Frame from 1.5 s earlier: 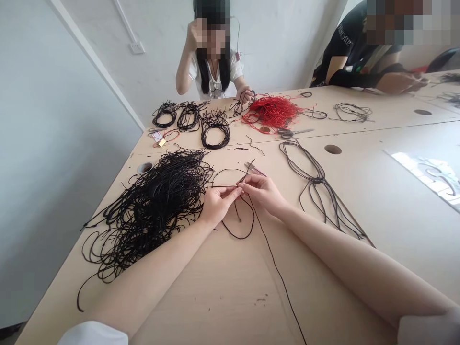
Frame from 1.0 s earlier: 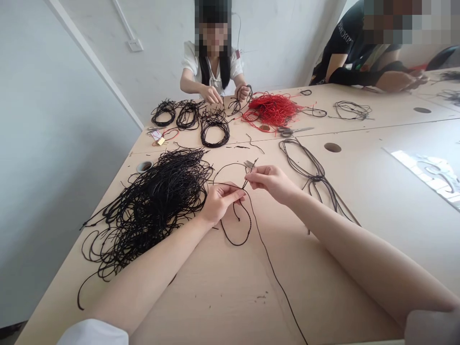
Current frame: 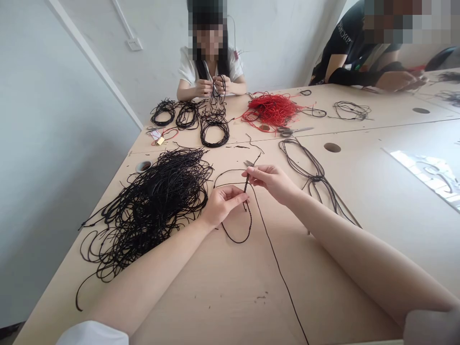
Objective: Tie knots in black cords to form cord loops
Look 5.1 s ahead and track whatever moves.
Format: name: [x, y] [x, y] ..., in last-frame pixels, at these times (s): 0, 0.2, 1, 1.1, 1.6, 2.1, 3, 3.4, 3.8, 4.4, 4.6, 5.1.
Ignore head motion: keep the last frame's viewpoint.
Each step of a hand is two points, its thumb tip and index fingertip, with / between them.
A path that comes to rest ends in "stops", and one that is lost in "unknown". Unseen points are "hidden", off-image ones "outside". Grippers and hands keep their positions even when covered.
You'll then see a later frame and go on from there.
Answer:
black cord loop: [239, 206] [239, 205] [238, 205] [237, 205] [236, 206] [232, 200] [233, 204] [233, 204] [233, 204] [232, 198] [233, 198] [233, 204]
long black cord: [273, 251] [273, 251] [275, 251] [277, 251] [269, 252] [276, 251] [281, 251] [287, 249] [284, 249] [290, 250] stops
left hand: [248, 196]/[249, 199] [239, 188]/[250, 190] [250, 195]/[249, 199] [251, 197]/[250, 202] [241, 186]/[244, 189] [233, 180]/[234, 184] [244, 191]/[243, 191] [245, 193]/[245, 193] [244, 190]/[245, 189] [231, 178]/[234, 178] [232, 179]/[234, 180] [242, 187]/[241, 190]
right hand: [248, 169]/[246, 179] [249, 169]/[242, 177] [252, 165]/[246, 174] [253, 164]/[247, 173] [242, 175]/[240, 184] [246, 173]/[247, 179] [248, 174]/[246, 176] [254, 162]/[255, 166] [250, 173]/[244, 184] [249, 173]/[245, 173] [243, 179]/[237, 179] [252, 175]/[246, 173]

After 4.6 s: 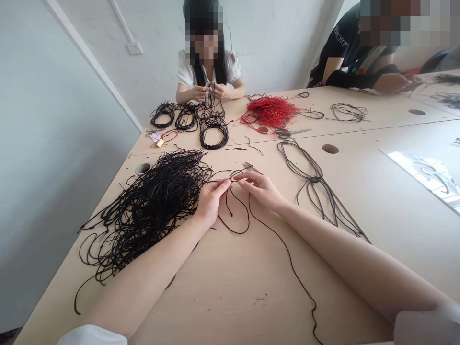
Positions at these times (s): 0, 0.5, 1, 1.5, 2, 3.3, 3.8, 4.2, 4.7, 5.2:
black cord loop: [231, 199] [231, 205] [231, 201] [233, 207] [234, 209] [235, 202] stops
left hand: [230, 180]/[233, 181] [241, 188]/[239, 192] [231, 181]/[232, 185] [245, 195]/[244, 200] [239, 188]/[242, 191] [237, 185]/[237, 185] [235, 185]/[234, 185] [234, 184]/[235, 182] [234, 184]/[232, 183] [234, 185]/[234, 188]
right hand: [242, 181]/[235, 180] [250, 177]/[244, 175] [241, 186]/[234, 186] [241, 187]/[236, 188] [244, 187]/[233, 181] [240, 183]/[237, 188] [239, 184]/[236, 189] [242, 180]/[244, 190] [238, 185]/[241, 192] [238, 186]/[241, 192]

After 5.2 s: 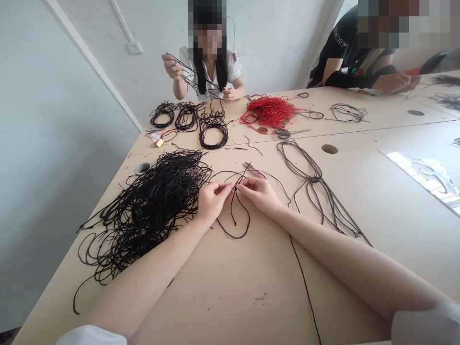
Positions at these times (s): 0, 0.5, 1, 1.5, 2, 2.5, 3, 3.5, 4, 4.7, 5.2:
right hand: [238, 186]/[241, 192] [239, 184]/[239, 189] [240, 194]/[239, 190] [238, 191]/[238, 193] [238, 188]/[236, 180] [245, 177]/[241, 181] [239, 187]/[239, 191] [241, 191]/[240, 194] [245, 189]/[242, 192] [242, 187]/[240, 187] [242, 190]/[241, 192]

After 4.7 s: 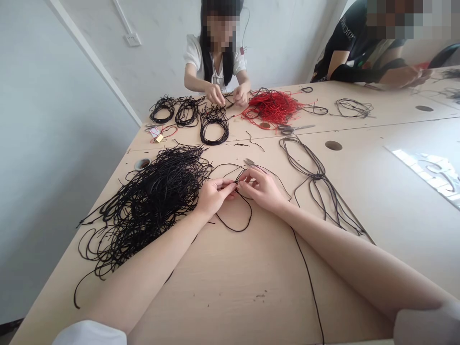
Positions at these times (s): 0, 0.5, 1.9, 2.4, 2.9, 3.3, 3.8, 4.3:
left hand: [237, 185]/[238, 185] [239, 189]/[238, 188] [241, 186]/[241, 187] [239, 186]/[241, 190] [240, 184]/[242, 185] [238, 188]/[238, 194] [238, 188]/[238, 186] [236, 188]/[236, 188]

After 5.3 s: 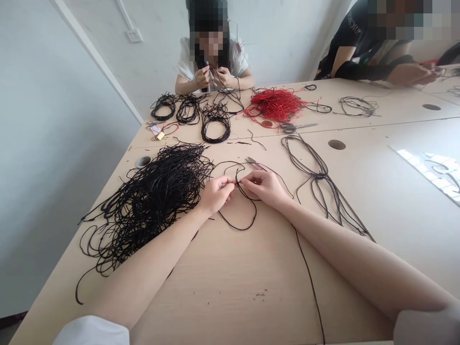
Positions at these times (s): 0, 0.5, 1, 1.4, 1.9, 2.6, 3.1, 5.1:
black cord loop: [236, 196] [237, 196] [237, 195] [237, 196] [236, 198] [237, 201] [236, 200] [234, 204]
left hand: [235, 185]/[237, 188] [240, 181]/[240, 186] [236, 180]/[239, 182] [237, 182]/[238, 186] [240, 184]/[239, 190] [245, 192]/[242, 196] [244, 188]/[242, 192] [245, 192]/[243, 196]
right hand: [245, 181]/[243, 185] [246, 177]/[245, 181] [245, 177]/[241, 181] [242, 182]/[240, 181] [243, 186]/[241, 187] [240, 182]/[237, 184] [245, 174]/[245, 181] [233, 139]/[231, 143]

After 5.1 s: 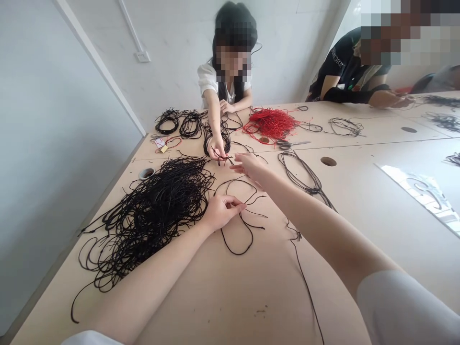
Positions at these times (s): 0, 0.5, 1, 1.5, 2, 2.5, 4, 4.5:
short knotted black cord: [225, 158] [232, 163] [230, 189] [237, 192] [236, 191] [237, 191] [237, 192] [121, 120]
left hand: [247, 206]/[245, 209] [242, 200]/[240, 196] [225, 188]/[222, 183] [236, 195]/[238, 199] [235, 194]/[236, 194] [237, 196]/[237, 198] [236, 197]/[239, 194] [122, 136]/[130, 142]
right hand: [235, 155]/[233, 158] [234, 165]/[233, 168] [237, 196]/[236, 200] [242, 191]/[242, 195] [242, 195]/[239, 195] [242, 196]/[241, 198] [240, 196]/[241, 196] [243, 188]/[244, 194]

